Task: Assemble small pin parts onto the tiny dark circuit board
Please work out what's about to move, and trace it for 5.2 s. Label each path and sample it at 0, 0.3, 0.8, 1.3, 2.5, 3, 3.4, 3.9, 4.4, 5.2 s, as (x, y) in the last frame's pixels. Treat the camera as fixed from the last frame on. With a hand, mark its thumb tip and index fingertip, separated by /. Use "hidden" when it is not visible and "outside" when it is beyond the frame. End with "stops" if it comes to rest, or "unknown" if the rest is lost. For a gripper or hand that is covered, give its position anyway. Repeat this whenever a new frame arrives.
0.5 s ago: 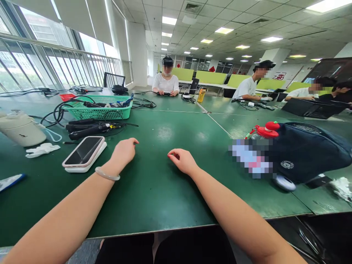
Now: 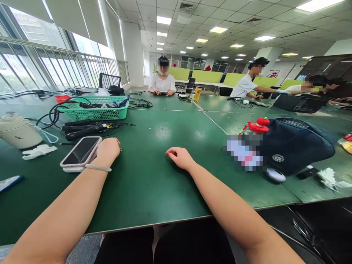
right hand: (168, 154)/(166, 155) (168, 154)/(167, 156) (165, 160)/(164, 159) (163, 163)/(161, 157) (165, 154)/(162, 155) (162, 155)/(163, 158) (163, 155)/(162, 158) (169, 161)/(168, 162) (169, 159)/(168, 159) (165, 158)/(169, 160)

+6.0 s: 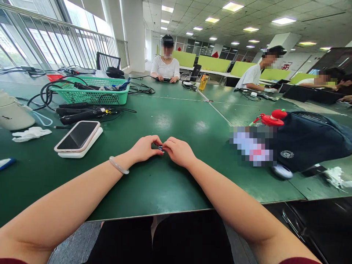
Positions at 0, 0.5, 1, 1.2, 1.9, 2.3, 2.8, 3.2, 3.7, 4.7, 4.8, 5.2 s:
tiny dark circuit board: (161, 147) (160, 145) (156, 143) (154, 143) (159, 147) (159, 147) (162, 147) (161, 146) (161, 146) (162, 145) (162, 145) (160, 142)
left hand: (163, 152)/(160, 147) (161, 149)/(158, 145) (158, 147)/(155, 143) (156, 146)/(153, 143) (162, 152)/(158, 148) (161, 152)/(159, 148) (163, 151)/(160, 146) (162, 150)/(159, 145) (162, 150)/(159, 146) (165, 150)/(158, 145) (165, 149)/(159, 145) (162, 145)/(157, 141)
right hand: (164, 147)/(163, 149) (167, 153)/(167, 150) (161, 154)/(159, 150) (157, 154)/(158, 152) (162, 146)/(162, 148) (163, 147)/(163, 148) (169, 147)/(168, 148) (172, 152)/(172, 153) (172, 152)/(174, 152) (164, 147)/(167, 149) (163, 147)/(166, 149) (168, 144)/(164, 140)

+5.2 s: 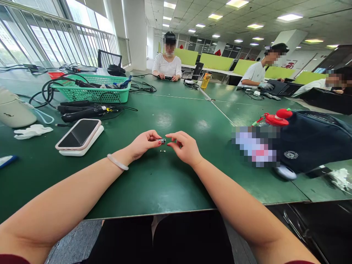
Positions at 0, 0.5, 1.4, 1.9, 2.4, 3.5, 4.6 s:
tiny dark circuit board: (162, 141) (163, 144) (162, 147) (163, 148) (163, 149) (163, 146) hidden
left hand: (164, 144)/(159, 140) (166, 146)/(160, 143) (166, 151)/(161, 146) (166, 154)/(162, 147) (166, 155)/(162, 149) (165, 148)/(168, 143) unknown
right hand: (169, 143)/(166, 138) (164, 152)/(166, 152) (175, 151)/(174, 149) (176, 148)/(175, 151) (169, 148)/(168, 150) (161, 152)/(166, 152) (172, 144)/(172, 148)

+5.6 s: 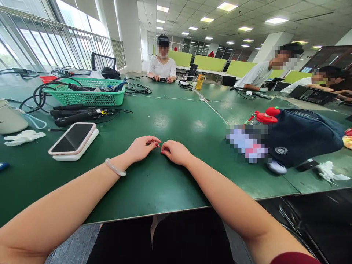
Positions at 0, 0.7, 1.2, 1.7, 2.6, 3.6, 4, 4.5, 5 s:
right hand: (162, 152)/(163, 153) (166, 147)/(156, 140) (161, 145)/(158, 141) (162, 143)/(160, 143) (162, 145)/(163, 144) (162, 145)/(162, 145) (162, 144)/(161, 144) (162, 144)/(162, 145) (161, 147)/(161, 147)

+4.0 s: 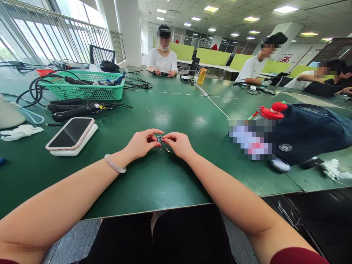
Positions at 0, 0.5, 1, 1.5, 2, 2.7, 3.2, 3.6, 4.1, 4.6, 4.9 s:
left hand: (160, 144)/(163, 134) (160, 144)/(163, 135) (159, 144)/(165, 136) (157, 142)/(160, 140) (157, 142)/(160, 137) (159, 146)/(159, 141) (160, 147)/(159, 143) (163, 150)/(159, 145) (158, 146)/(156, 141) (161, 149)/(157, 144) (161, 149)/(158, 145)
right hand: (162, 140)/(161, 140) (162, 140)/(162, 141) (161, 143)/(161, 143) (165, 149)/(165, 147) (168, 145)/(169, 146) (170, 145)/(170, 147) (172, 145)/(171, 148) (163, 144)/(161, 146) (163, 149)/(162, 149) (163, 143)/(162, 145) (162, 143)/(160, 146)

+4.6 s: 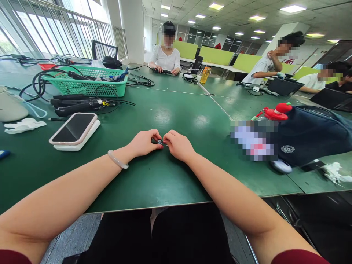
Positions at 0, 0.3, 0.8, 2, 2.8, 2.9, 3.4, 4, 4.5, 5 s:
tiny dark circuit board: (160, 142) (160, 141) (159, 140) (161, 142) (161, 141) (161, 141) (152, 130) (156, 133) (161, 135) (160, 135)
left hand: (163, 147)/(159, 141) (163, 147)/(160, 142) (162, 146)/(158, 141) (163, 147)/(160, 142) (164, 147)/(161, 141) (164, 147)/(161, 141) (155, 133)/(151, 129) (158, 137)/(155, 133) (163, 140)/(157, 135) (164, 141)/(157, 136)
right hand: (165, 140)/(164, 143) (164, 141)/(162, 143) (169, 146)/(170, 146) (171, 144)/(171, 146) (165, 140)/(163, 142) (166, 139)/(164, 140) (163, 145)/(160, 139) (160, 148)/(158, 150) (166, 137)/(163, 135) (167, 137)/(164, 130)

